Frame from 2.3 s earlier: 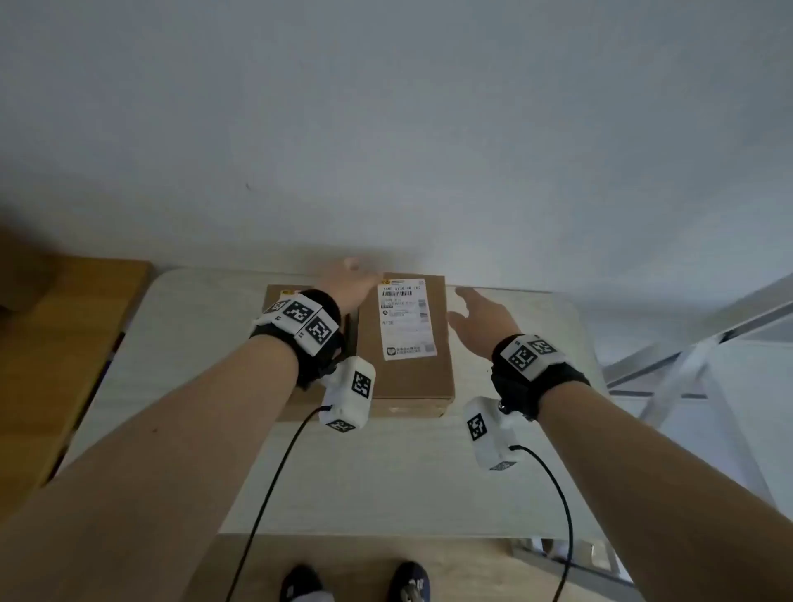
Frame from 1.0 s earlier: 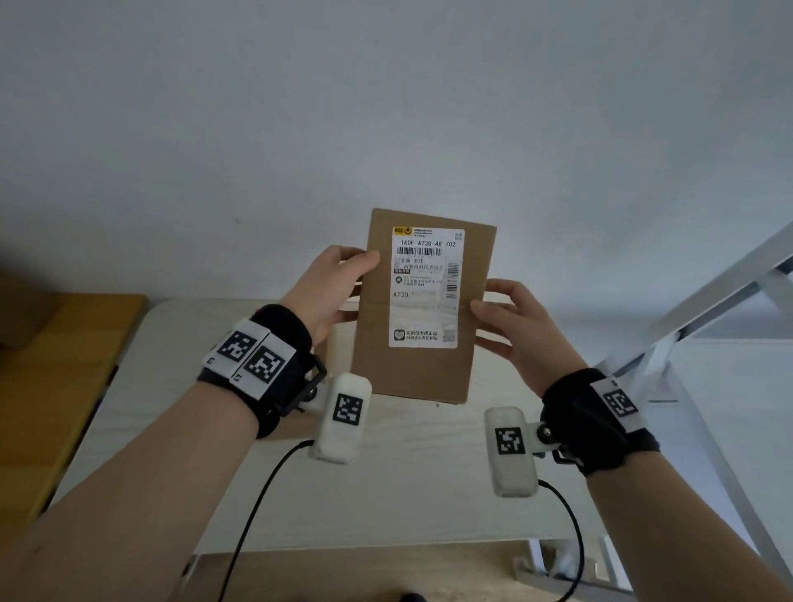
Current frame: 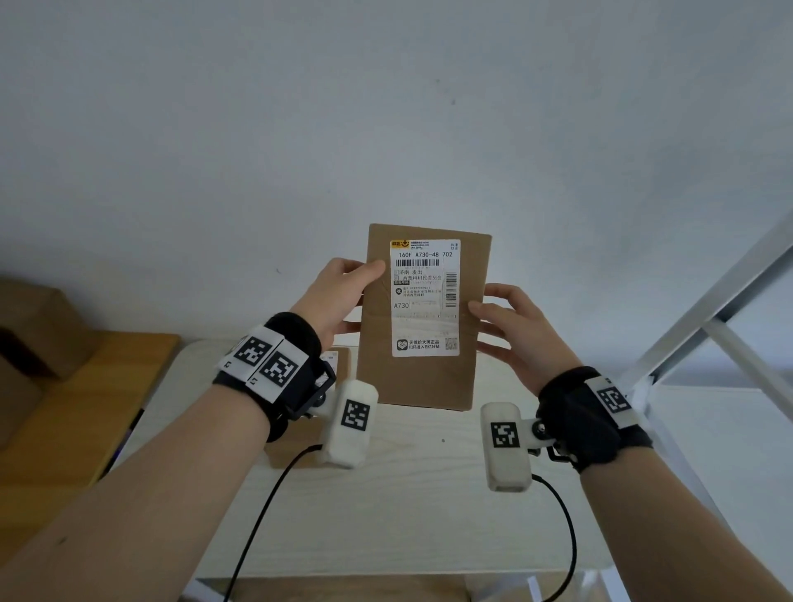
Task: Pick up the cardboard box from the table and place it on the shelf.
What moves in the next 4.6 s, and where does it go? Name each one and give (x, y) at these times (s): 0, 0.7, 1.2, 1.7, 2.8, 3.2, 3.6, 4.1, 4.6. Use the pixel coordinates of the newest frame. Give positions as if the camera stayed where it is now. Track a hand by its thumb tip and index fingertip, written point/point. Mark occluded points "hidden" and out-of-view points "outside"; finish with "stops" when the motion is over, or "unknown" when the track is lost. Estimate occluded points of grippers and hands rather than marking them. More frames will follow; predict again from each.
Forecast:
brown cardboard box with white label: (423, 317) (430, 324) (462, 345) (519, 419) hidden hidden hidden hidden hidden
left hand: (383, 260)/(376, 270) (391, 266)/(382, 273) (420, 293)/(409, 297) (473, 351)/(459, 344) unknown
right hand: (469, 305)/(471, 290) (479, 316)/(482, 294) (512, 337)/(508, 317) (584, 427)/(583, 391) unknown

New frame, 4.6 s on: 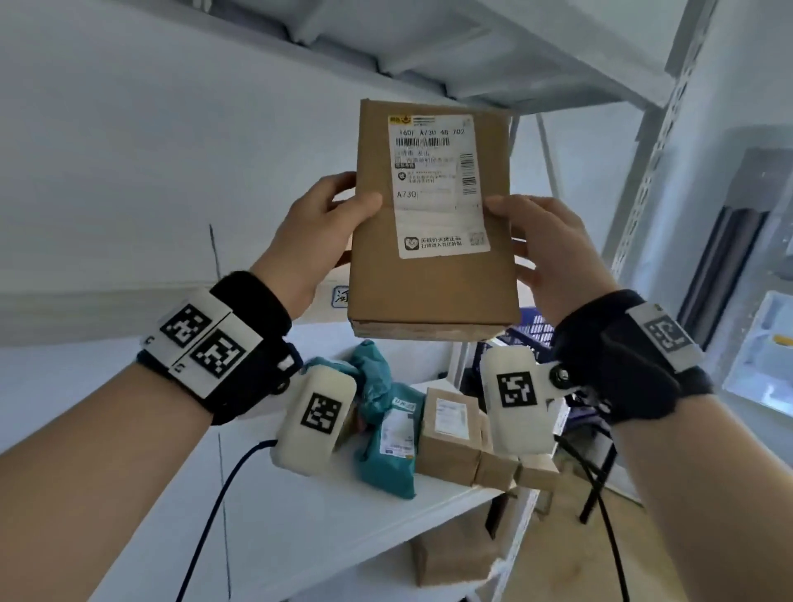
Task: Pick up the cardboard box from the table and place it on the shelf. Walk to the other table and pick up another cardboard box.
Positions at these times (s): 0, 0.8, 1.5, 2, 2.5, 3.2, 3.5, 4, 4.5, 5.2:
brown cardboard box with white label: (434, 220) (376, 199) (363, 230) (364, 232) (364, 232) hidden hidden hidden hidden hidden
left hand: (374, 189)/(374, 169) (346, 142)/(334, 138) (348, 180)/(337, 199) (315, 140)/(277, 128) (125, 266)/(41, 228) outside unknown
right hand: (490, 196)/(497, 201) (399, 177)/(392, 165) (378, 191)/(377, 198) (403, 151)/(376, 131) (233, 280)/(163, 261) outside unknown

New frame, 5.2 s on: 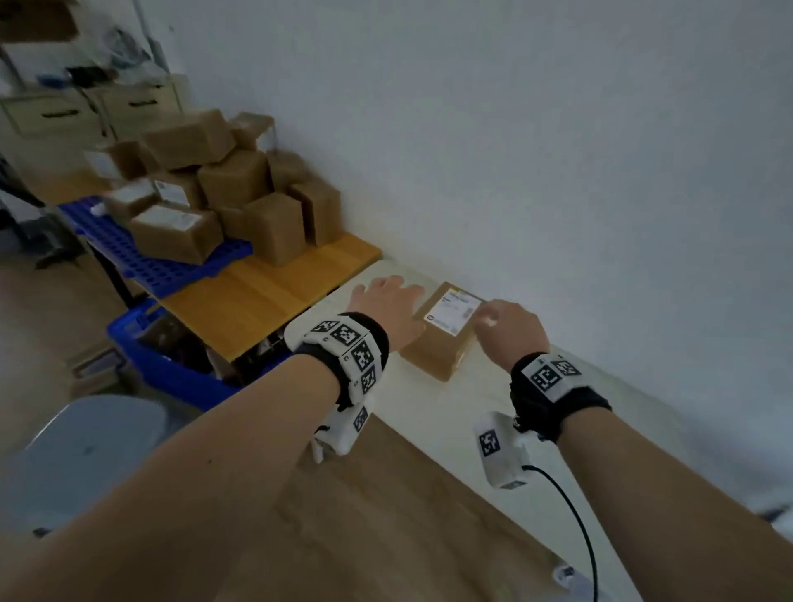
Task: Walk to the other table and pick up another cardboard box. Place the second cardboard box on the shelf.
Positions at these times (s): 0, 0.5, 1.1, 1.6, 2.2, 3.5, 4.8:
narrow brown cardboard box with white label: (444, 330) (444, 330) (444, 330) (449, 329) (468, 271) (475, 195) (535, 264)
left hand: (422, 320)/(421, 284) (437, 288)/(437, 268) (444, 286)/(441, 276) (452, 293)/(437, 311) (465, 235)/(465, 251) (466, 144)/(465, 175) (543, 221)/(540, 226)
right hand: (484, 324)/(473, 317) (486, 298)/(484, 296) (483, 298)/(495, 299) (480, 308)/(477, 328) (496, 254)/(506, 259) (516, 170)/(523, 174) (588, 253)/(600, 255)

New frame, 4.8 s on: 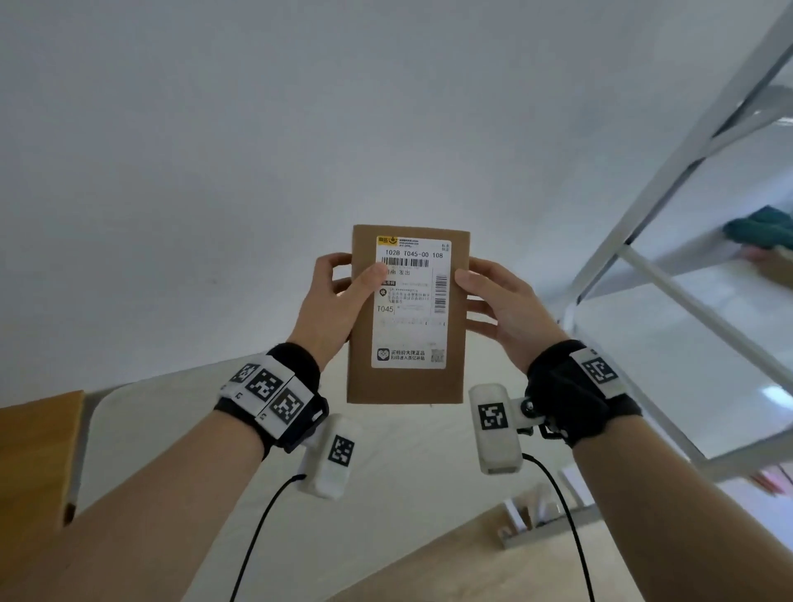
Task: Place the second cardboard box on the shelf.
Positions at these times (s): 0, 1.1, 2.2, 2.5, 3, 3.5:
narrow brown cardboard box with white label: (409, 315) outside outside outside outside outside
left hand: (380, 261)/(357, 256) outside outside outside outside outside
right hand: (454, 273)/(449, 262) outside outside outside outside outside

